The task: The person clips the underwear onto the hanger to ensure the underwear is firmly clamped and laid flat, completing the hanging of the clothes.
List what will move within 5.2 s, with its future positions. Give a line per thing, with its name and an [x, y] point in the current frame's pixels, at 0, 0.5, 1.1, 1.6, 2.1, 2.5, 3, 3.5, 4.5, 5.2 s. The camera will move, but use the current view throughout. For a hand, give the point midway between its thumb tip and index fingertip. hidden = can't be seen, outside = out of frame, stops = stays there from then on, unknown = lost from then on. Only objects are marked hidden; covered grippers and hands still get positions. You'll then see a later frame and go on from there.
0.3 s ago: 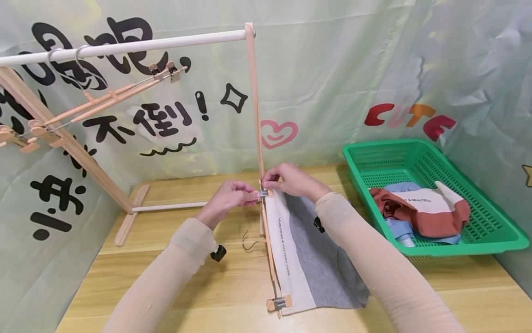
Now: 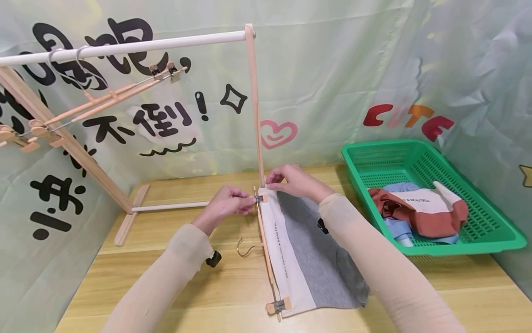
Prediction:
gray underwear with white waistband: [309, 253] [309, 255] [308, 255] [306, 255] [300, 258] [281, 261] [234, 244] [193, 209] [170, 147] [186, 153]
wooden clip hanger: [264, 246] [261, 250] [262, 250] [260, 250] [250, 241] [237, 229] [206, 198] [173, 165] [163, 83] [183, 96]
left hand: [258, 202] [255, 211] [255, 240] [272, 276] [257, 269] [234, 257] [193, 223] [153, 185] [142, 96] [168, 110]
right hand: [272, 188] [290, 204] [292, 206] [293, 206] [294, 206] [286, 189] [277, 177] [267, 168] stops

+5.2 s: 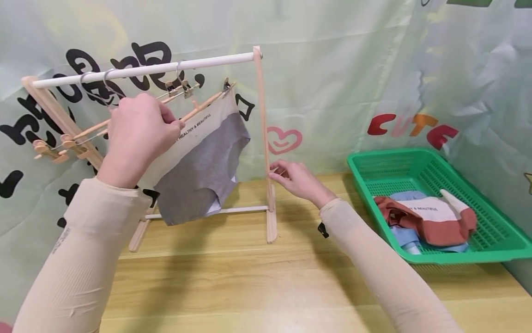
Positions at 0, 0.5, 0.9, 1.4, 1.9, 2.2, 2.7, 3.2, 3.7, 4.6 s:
rust-red underwear with white waistband: [430, 218] [430, 218] [430, 218] [430, 218] [406, 213] [407, 211] [398, 199] [393, 173] [365, 154] [291, 222]
left hand: [184, 123] [191, 117] [245, 168] [287, 220] [300, 239] [303, 244] [296, 253] [292, 251] [297, 232] [272, 231]
right hand: [273, 174] [292, 183] [331, 174] [386, 188] [394, 206] [399, 210] [409, 190] [434, 138] [412, 104] [327, 194]

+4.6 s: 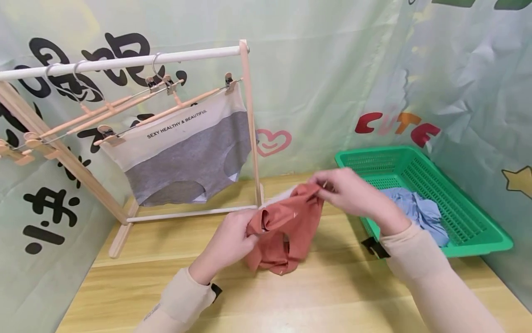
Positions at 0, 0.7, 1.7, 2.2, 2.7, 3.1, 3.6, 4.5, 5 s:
rust-red underwear with white waistband: [285, 228] [288, 245] [285, 259] [283, 246] [276, 249] [276, 247] [276, 247] [280, 245] [281, 244]
left hand: [261, 232] [265, 263] [265, 247] [257, 234] [244, 248] [258, 226] [259, 221] [255, 226] [245, 224]
right hand: [316, 193] [323, 239] [310, 236] [315, 216] [303, 264] [306, 279] [303, 283] [310, 272] [312, 265]

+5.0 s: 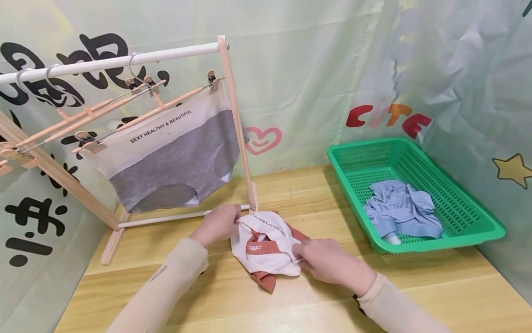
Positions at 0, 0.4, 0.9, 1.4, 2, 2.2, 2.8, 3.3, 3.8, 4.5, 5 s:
rust-red underwear with white waistband: [266, 248] [295, 237] [336, 213] [312, 246] [313, 257] stops
left hand: [238, 224] [237, 204] [284, 150] [271, 204] [312, 221] [306, 223] [305, 221] [302, 225] unknown
right hand: [305, 263] [340, 218] [390, 185] [299, 307] [334, 274] [335, 270] [337, 258] [329, 242] [332, 243] [331, 246] [332, 248]

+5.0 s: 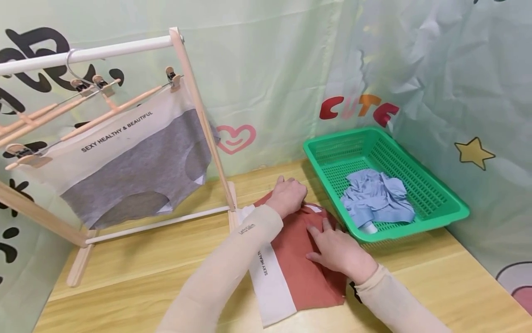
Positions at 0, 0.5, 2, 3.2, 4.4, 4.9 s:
rust-red underwear with white waistband: [293, 258] [294, 256] [291, 245] [288, 254] stops
wooden clip hanger: [30, 125] [30, 125] [30, 125] [30, 125] [36, 118] [59, 115]
left hand: [306, 203] [312, 193] [280, 217] [210, 215] outside [10, 157]
right hand: [313, 243] [313, 243] [303, 244] [300, 253] [251, 214] [257, 217]

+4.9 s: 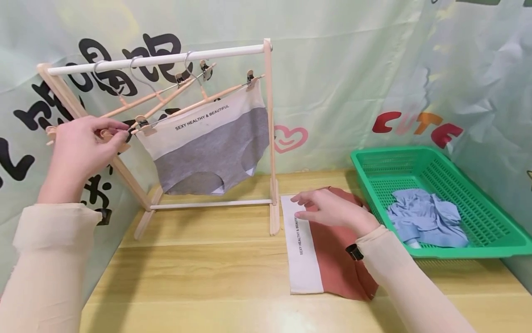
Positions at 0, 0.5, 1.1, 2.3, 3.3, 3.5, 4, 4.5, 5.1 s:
wooden clip hanger: [161, 103] [166, 102] [142, 98] [111, 121] [247, 230] [254, 238] [268, 237] [280, 246] [272, 242]
left hand: [128, 129] [145, 120] [118, 116] [79, 142] [225, 248] [239, 261] [264, 266] [282, 277] [283, 273]
right hand: [299, 211] [302, 213] [305, 211] [307, 213] [309, 233] [307, 237] [305, 242] [307, 248] [307, 249]

